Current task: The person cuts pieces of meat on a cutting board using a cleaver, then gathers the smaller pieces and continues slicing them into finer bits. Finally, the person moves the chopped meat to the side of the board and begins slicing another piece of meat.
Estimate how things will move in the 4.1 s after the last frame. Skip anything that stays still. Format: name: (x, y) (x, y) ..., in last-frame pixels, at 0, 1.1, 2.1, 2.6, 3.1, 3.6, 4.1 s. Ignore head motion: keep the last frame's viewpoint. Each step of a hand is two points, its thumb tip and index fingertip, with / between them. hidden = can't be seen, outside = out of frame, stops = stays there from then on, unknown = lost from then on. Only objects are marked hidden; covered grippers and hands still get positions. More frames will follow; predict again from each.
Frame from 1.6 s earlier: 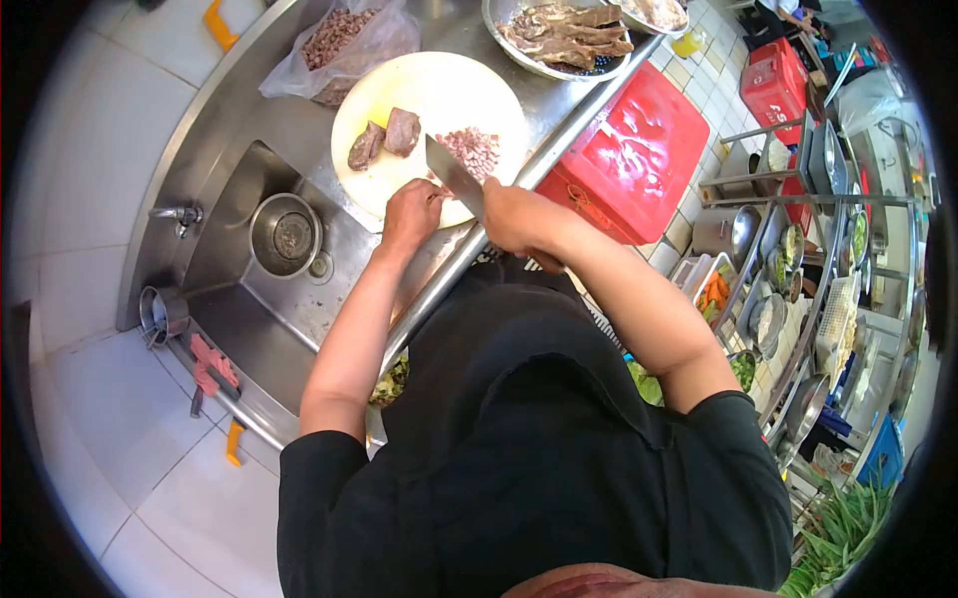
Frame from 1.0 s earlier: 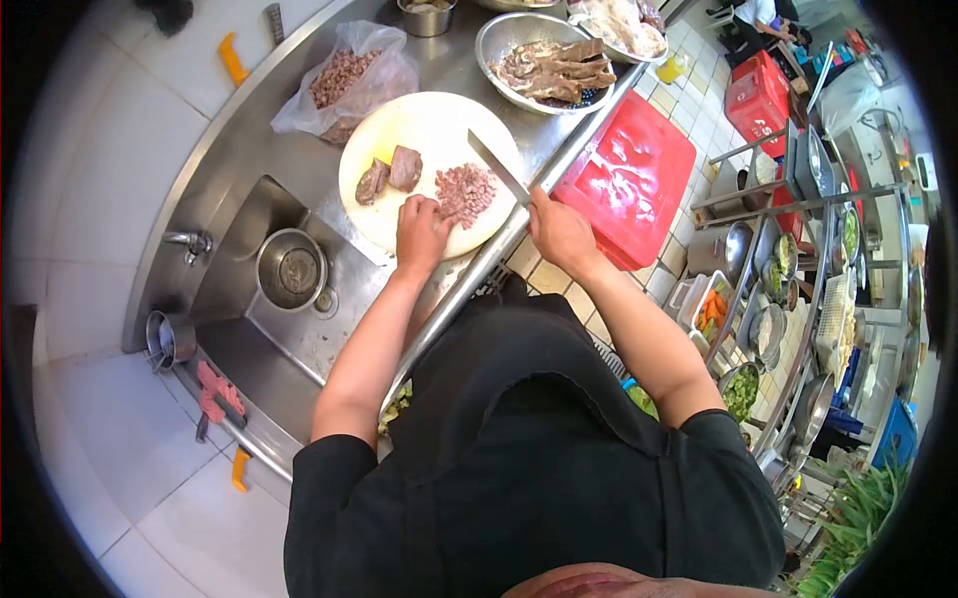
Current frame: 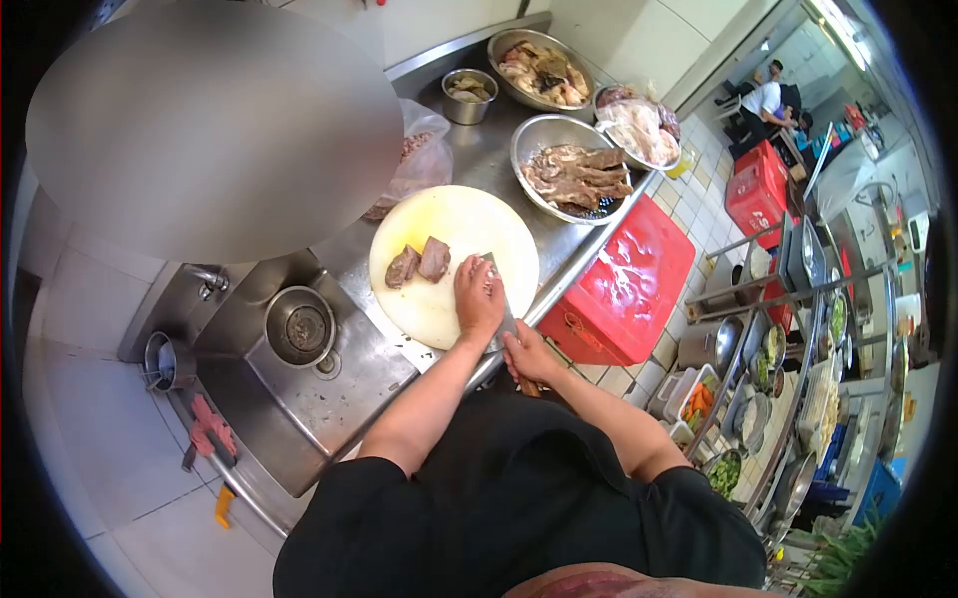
steel cleaver with wooden handle: (501, 309) (439, 123) (565, 314) (594, 304) (576, 309) (531, 289) (521, 278)
thick chunk of cooked meat: (434, 259) (434, 259) (434, 259) (434, 259) (473, 293) (492, 294) (490, 294)
left hand: (498, 274)/(488, 258) (381, 120)/(381, 120) (459, 295)/(466, 287) (415, 168)/(409, 162) (475, 307)/(469, 288) (487, 303)/(483, 291) (487, 301)/(485, 291)
right hand: (502, 330)/(504, 334) (452, 126)/(463, 120) (579, 341)/(577, 343) (605, 333)/(605, 337) (590, 337)/(586, 340) (541, 308)/(537, 315) (532, 298)/(525, 301)

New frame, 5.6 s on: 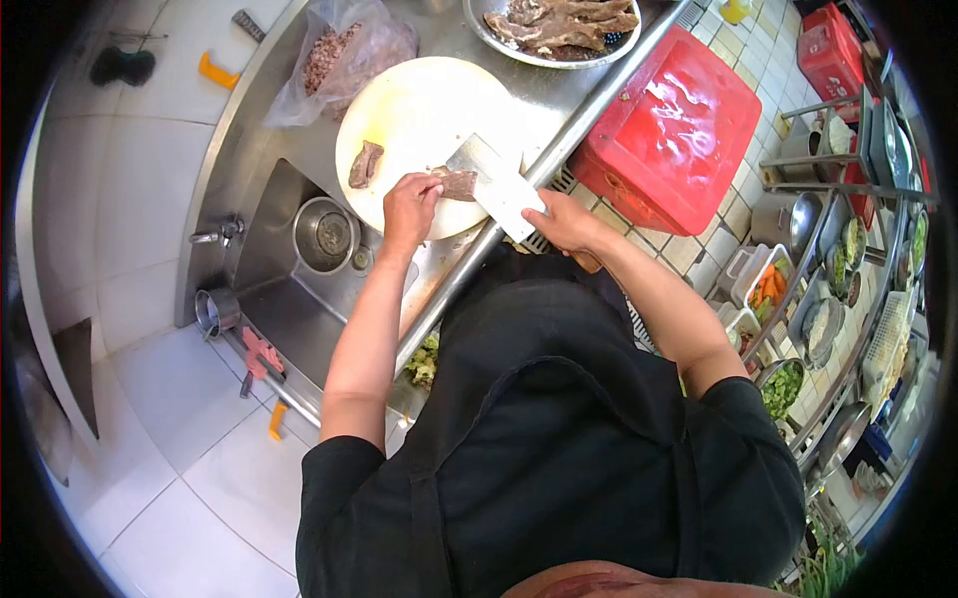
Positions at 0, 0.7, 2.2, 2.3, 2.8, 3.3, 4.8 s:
steel cleaver with wooden handle: (500, 190) (485, 194) (436, 189) (437, 196) (519, 166) (508, 159) (508, 182)
thick chunk of cooked meat: (457, 185) (449, 175) (453, 164) (453, 164) (456, 168) (473, 174) (468, 176)
dark brown slice of meat: hidden hidden (427, 175) (415, 171) (398, 171) stops
left hand: (439, 185)/(437, 178) (436, 183)/(434, 179) (430, 193)/(420, 188) (418, 186)/(407, 180) (445, 178)/(438, 162) (466, 185)/(460, 165) (456, 182)/(453, 167)
right hand: (524, 209)/(527, 207) (508, 214)/(512, 212) (462, 208)/(474, 202) (464, 212)/(475, 206) (538, 188)/(539, 192) (522, 183)/(524, 189) (526, 201)/(529, 197)

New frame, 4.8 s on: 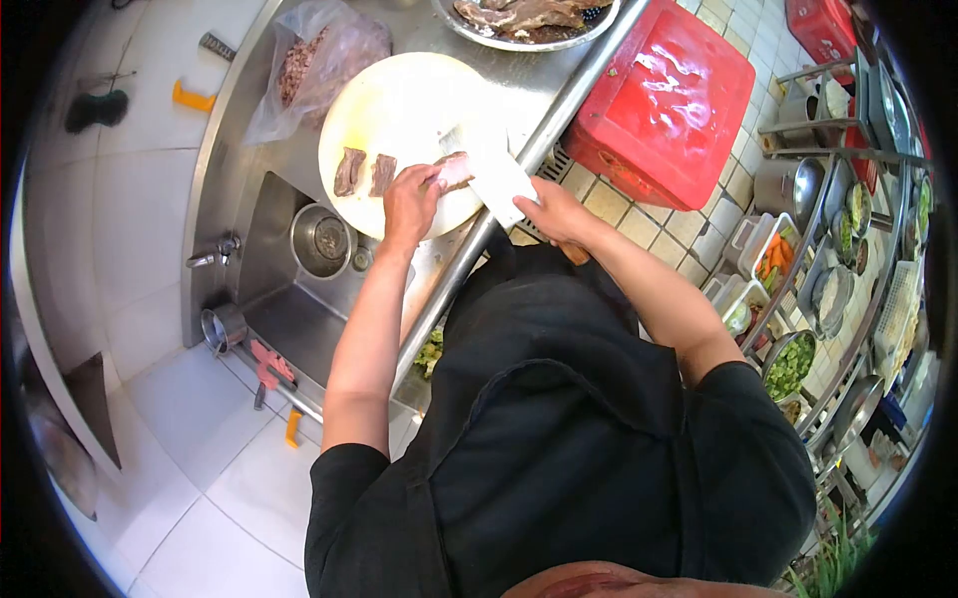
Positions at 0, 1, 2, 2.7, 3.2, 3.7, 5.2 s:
steel cleaver with wooden handle: (494, 175) (474, 178) (444, 192) (440, 195) (445, 198) (506, 192) (542, 190)
pale pink slice of meat: hidden hidden (434, 183) (433, 184) (424, 175) (435, 170) (402, 181)
left hand: (441, 180)/(436, 164) (433, 183)/(430, 174) (429, 197)/(423, 193) (432, 200)/(425, 193) (428, 190)/(418, 185) (432, 188)/(417, 163) (380, 266)/(374, 269)
right hand: (513, 193)/(517, 188) (498, 194)/(507, 187) (485, 220)/(486, 208) (488, 225)/(486, 211) (493, 227)/(492, 214) (538, 220)/(551, 206) (567, 220)/(573, 215)

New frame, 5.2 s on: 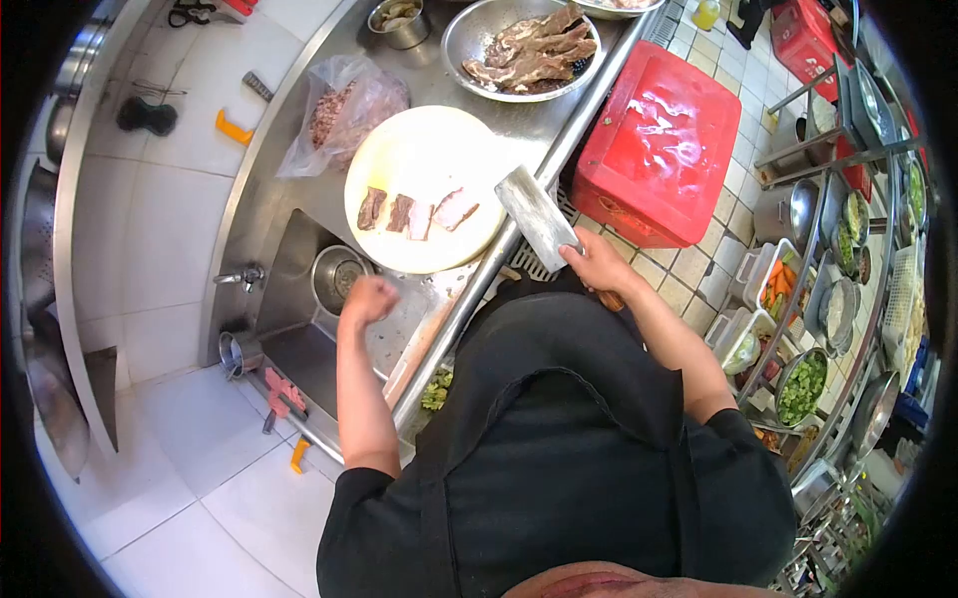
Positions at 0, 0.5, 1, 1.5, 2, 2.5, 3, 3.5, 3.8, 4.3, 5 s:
steel cleaver with wooden handle: (539, 221) (526, 218) (533, 209) (507, 199) (497, 185) (497, 193) (501, 206) (498, 211) (502, 216) (496, 217) (494, 227)
thick chunk of cooked meat: (455, 209) (462, 205) (476, 215) (472, 208) (471, 208) (468, 207) (467, 208) stops
left hand: (395, 295)/(390, 298) (455, 211)/(446, 192) (476, 232)/(469, 215) (469, 221)/(457, 206) (467, 218)/(464, 209) (466, 219)/(463, 208) (463, 221)/(462, 210) (462, 222)/(457, 212) (459, 224)/(456, 215) (456, 224)/(454, 217) (453, 227)/(452, 223)
right hand: (561, 246)/(568, 243) (546, 237)/(547, 239) (552, 231)/(555, 232) (525, 219)/(527, 219) (516, 205)/(522, 202) (516, 210)/(521, 209) (518, 224)/(525, 220) (515, 228)/(521, 226) (521, 238)/(530, 240) (516, 234)/(526, 231) (516, 244)/(530, 237)

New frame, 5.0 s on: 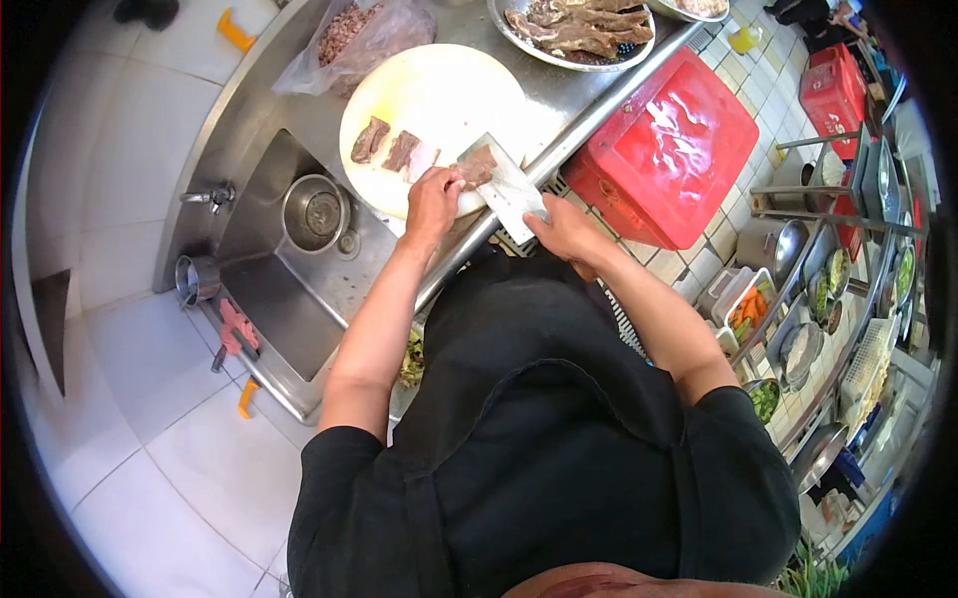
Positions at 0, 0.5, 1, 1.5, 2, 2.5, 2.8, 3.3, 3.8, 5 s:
steel cleaver with wooden handle: (504, 188) (498, 198) (487, 192) (510, 189) (539, 176) (518, 162) (515, 157) (490, 149) (487, 140) (489, 153)
left hand: (459, 178)/(457, 173) (457, 180)/(455, 177) (457, 181)/(454, 178) (458, 185)/(455, 184) (473, 181)/(478, 142) (478, 172)/(471, 149) (474, 161)/(467, 146) (477, 152)/(475, 142) (477, 156)/(474, 147) (470, 151)/(467, 142)
right hand: (525, 212)/(539, 207) (520, 221)/(534, 216) (508, 221)/(525, 219) (530, 216)/(545, 209) (555, 207)/(569, 204) (549, 200)/(559, 193) (549, 195)/(559, 190) (543, 192)/(543, 179) (531, 175)/(530, 168) (537, 189)/(536, 174)

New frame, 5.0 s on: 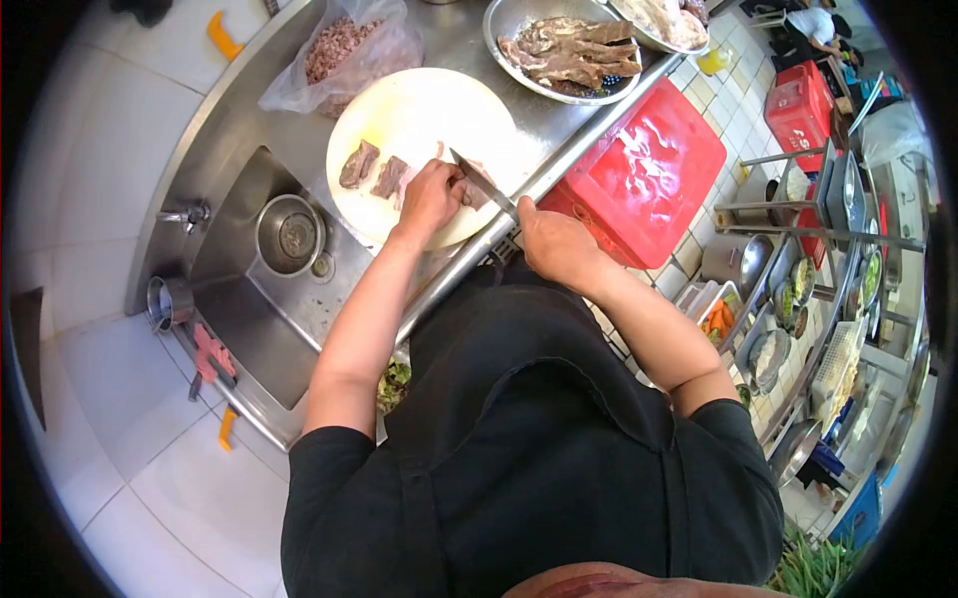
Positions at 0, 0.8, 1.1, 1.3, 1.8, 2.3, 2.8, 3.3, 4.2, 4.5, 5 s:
steel cleaver with wooden handle: (486, 185) (477, 182) (470, 174) (479, 183) (468, 176) (472, 189) (474, 191) (464, 192) (491, 205) stops
thick chunk of cooked meat: (473, 188) (474, 185) (473, 186) (474, 184) (474, 184) (472, 182) (475, 179) (470, 178) (481, 169) stops
dark brown slice of meat: (389, 176) (389, 176) (389, 176) (389, 176) (389, 176) (389, 176) (389, 176) (389, 176) (392, 173) (389, 173) (407, 184)
left hand: (462, 180)/(458, 171) (462, 182)/(457, 176) (459, 182)/(455, 175) (458, 183)/(454, 174) (455, 183)/(452, 177) (452, 186)/(450, 180) (453, 190)/(450, 183) (452, 191)/(451, 187) (384, 182)/(378, 175) (387, 186)/(381, 169) (415, 200)/(400, 185)
right hand: (533, 222)/(531, 207) (525, 222)/(524, 214) (514, 205)/(513, 198) (525, 222)/(525, 213) (511, 211)/(510, 200) (518, 231)/(518, 221) (520, 228)/(519, 213) (513, 231)/(511, 222) (528, 236)/(536, 225) stops

